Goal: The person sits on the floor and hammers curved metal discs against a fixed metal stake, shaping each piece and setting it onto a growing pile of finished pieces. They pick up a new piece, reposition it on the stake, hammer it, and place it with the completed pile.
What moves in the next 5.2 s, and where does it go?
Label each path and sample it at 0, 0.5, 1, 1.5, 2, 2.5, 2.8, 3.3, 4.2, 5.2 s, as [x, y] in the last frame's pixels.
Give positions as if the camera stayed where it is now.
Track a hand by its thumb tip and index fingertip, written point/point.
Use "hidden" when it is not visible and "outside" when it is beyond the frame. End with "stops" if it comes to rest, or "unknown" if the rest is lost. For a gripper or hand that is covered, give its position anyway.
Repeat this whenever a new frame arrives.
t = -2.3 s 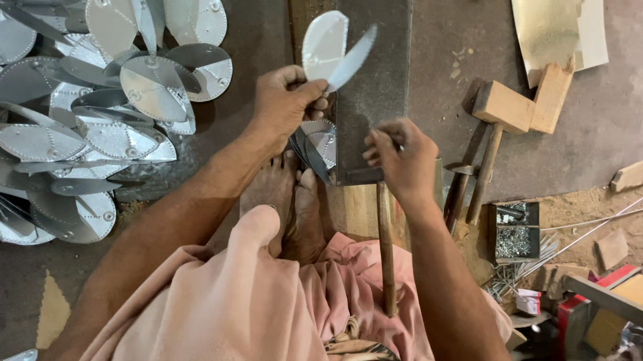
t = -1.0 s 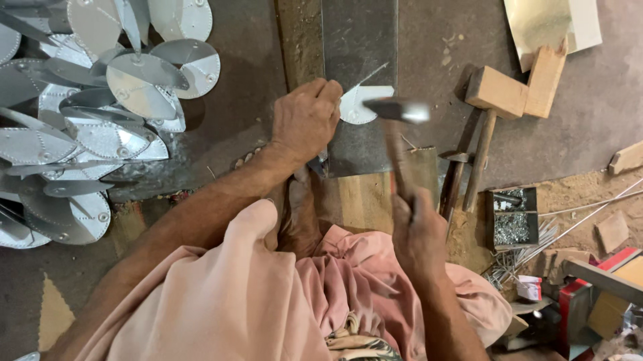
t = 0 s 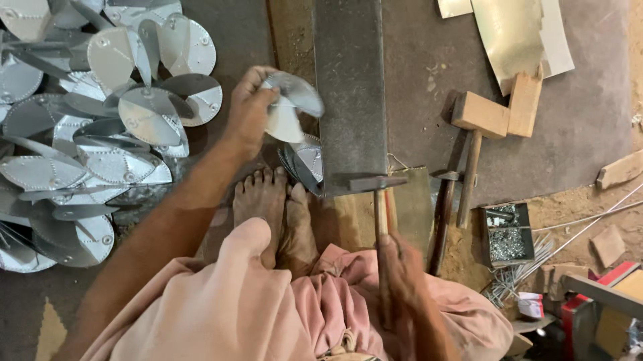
steel hammer with light wooden handle: [382, 231] [379, 236] [379, 236] [379, 236] [388, 222] [381, 185] [400, 201] [388, 202] [381, 240] [381, 240]
folded silver metal disc piece: [289, 103] [331, 121] [306, 110] [328, 121] [333, 131] [336, 134] [335, 134] [307, 113] [177, 134] [177, 134]
left hand: [286, 93]/[285, 77] [322, 111]/[325, 95] [304, 102]/[293, 90] [330, 117]/[318, 101] [333, 122]/[327, 111] [335, 124]/[334, 117] [335, 125]/[332, 119] [291, 100]/[292, 95] [293, 171]/[294, 146] [308, 129]/[308, 128]
right hand: [399, 235]/[392, 242] [419, 232]/[415, 226] [359, 150]/[357, 144] [398, 159]/[396, 158] [380, 251]/[389, 251] [391, 207]/[397, 203] [403, 214]/[394, 219] [386, 220]/[385, 221] [397, 210]/[396, 213] [338, 153]/[345, 149]

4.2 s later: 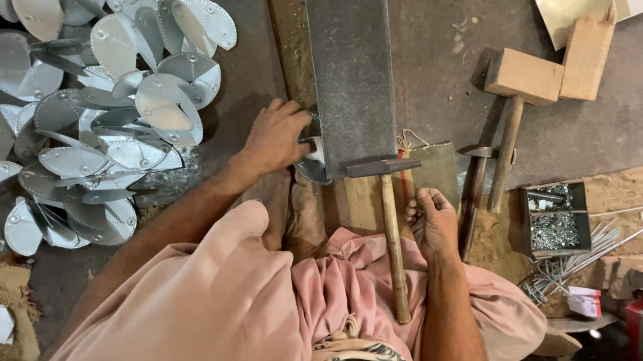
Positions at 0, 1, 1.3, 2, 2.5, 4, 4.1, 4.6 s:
steel hammer with light wooden handle: [392, 223] [392, 223] [392, 223] [400, 191] [404, 183] [394, 221] stops
folded silver metal disc piece: hidden [311, 117] [322, 128] [325, 132] [328, 131] [334, 54] [337, 51] [361, 93]
left hand: [306, 151]/[306, 125] [316, 106]/[318, 104] [325, 122]/[327, 117] [326, 125]/[323, 118] [327, 123]/[324, 114] [319, 81]/[316, 85] [322, 80]/[319, 83] [337, 100]/[333, 93]
right hand: [422, 190]/[421, 194] [347, 130]/[356, 125] [410, 183]/[422, 178] [405, 214]/[409, 207] [406, 202]/[400, 209] [357, 121]/[366, 116] [352, 119]/[365, 114] [407, 194]/[422, 194]

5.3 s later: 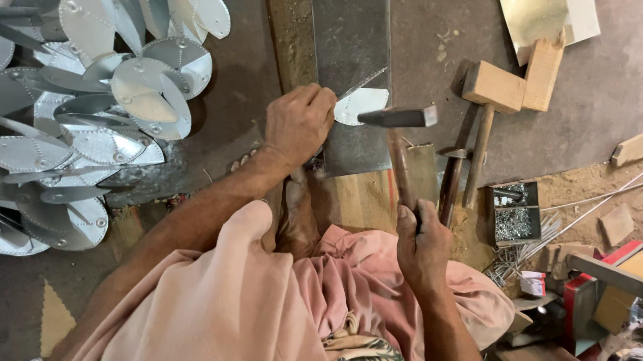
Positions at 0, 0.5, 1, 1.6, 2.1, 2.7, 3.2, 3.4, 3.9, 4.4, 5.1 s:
steel hammer with light wooden handle: [402, 175] [403, 172] [379, 159] [408, 167] [438, 174] [381, 211] [380, 218] [380, 218] [380, 218] [380, 218] [397, 182]
folded silver metal disc piece: [360, 100] [358, 101] [364, 99] [359, 99] [359, 99] [304, 95] [344, 106] [340, 111] [324, 97] [336, 103] [341, 115]
left hand: [330, 107]/[327, 104] [328, 108]/[328, 106] [327, 106]/[325, 108] [331, 111]/[331, 108] [330, 110]/[326, 111] [291, 70]/[299, 55] [338, 88]/[352, 67] [330, 101]/[328, 90] [319, 88]/[309, 77] [332, 94]/[323, 79] [339, 104]/[335, 99]
right hand: [404, 210]/[408, 206] [400, 198]/[406, 189] [385, 197]/[395, 191] [407, 196]/[414, 185] [426, 205]/[422, 202] [400, 224]/[391, 229] [412, 222]/[411, 211] [413, 210]/[413, 203] [361, 123]/[363, 118] [404, 152]/[408, 148] [399, 213]/[397, 212]

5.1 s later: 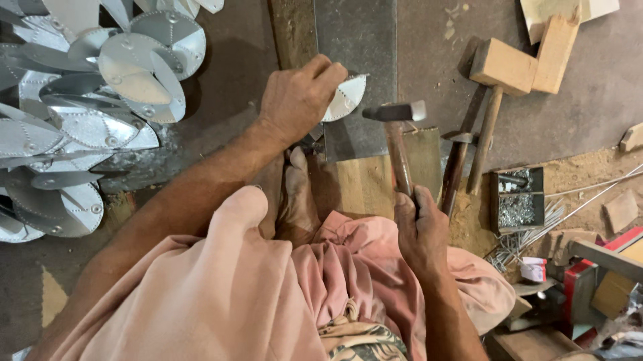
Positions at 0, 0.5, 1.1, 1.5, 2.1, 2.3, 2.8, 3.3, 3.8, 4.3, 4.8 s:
steel hammer with light wooden handle: [400, 167] [406, 156] [396, 162] [407, 163] [388, 151] [424, 167] [386, 179] [373, 190] stops
folded silver metal disc piece: [343, 96] [342, 97] [342, 96] [343, 97] [343, 95] [342, 96] [282, 50] [245, 43] [203, 34] [155, 24] [155, 24]
left hand: [340, 85]/[336, 78] [337, 86]/[340, 81] [333, 88]/[338, 83] [335, 86]/[337, 81] [335, 87]/[339, 82] [330, 89]/[335, 82] [259, 49]/[254, 39] unknown
right hand: [401, 199]/[399, 198] [402, 182]/[408, 177] [394, 187]/[400, 177] [400, 180]/[409, 172] [394, 182]/[395, 180] [417, 183]/[411, 192] [384, 187]/[378, 206] [516, 202]/[523, 206] [483, 199]/[496, 205] [497, 194]/[500, 198] [549, 199]/[547, 199]

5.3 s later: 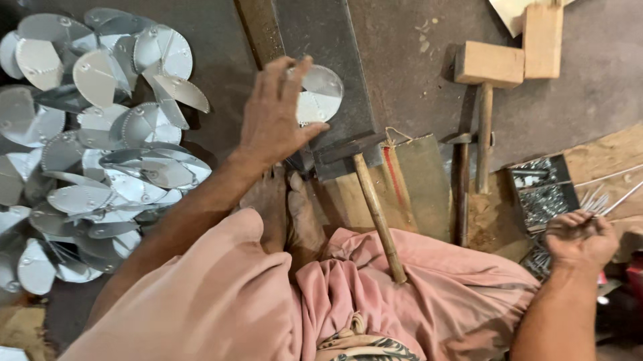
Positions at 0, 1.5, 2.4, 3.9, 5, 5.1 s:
steel hammer with light wooden handle: [372, 198] [372, 198] [376, 152] hidden hidden hidden
folded silver metal disc piece: [315, 95] [313, 104] [324, 111] hidden hidden hidden
left hand: [326, 133]/[299, 59] [312, 99]/[298, 80] [314, 100]/[314, 95] unknown
right hand: [606, 199]/[598, 203] [397, 165]/[404, 162] [391, 186]/[408, 192] unknown

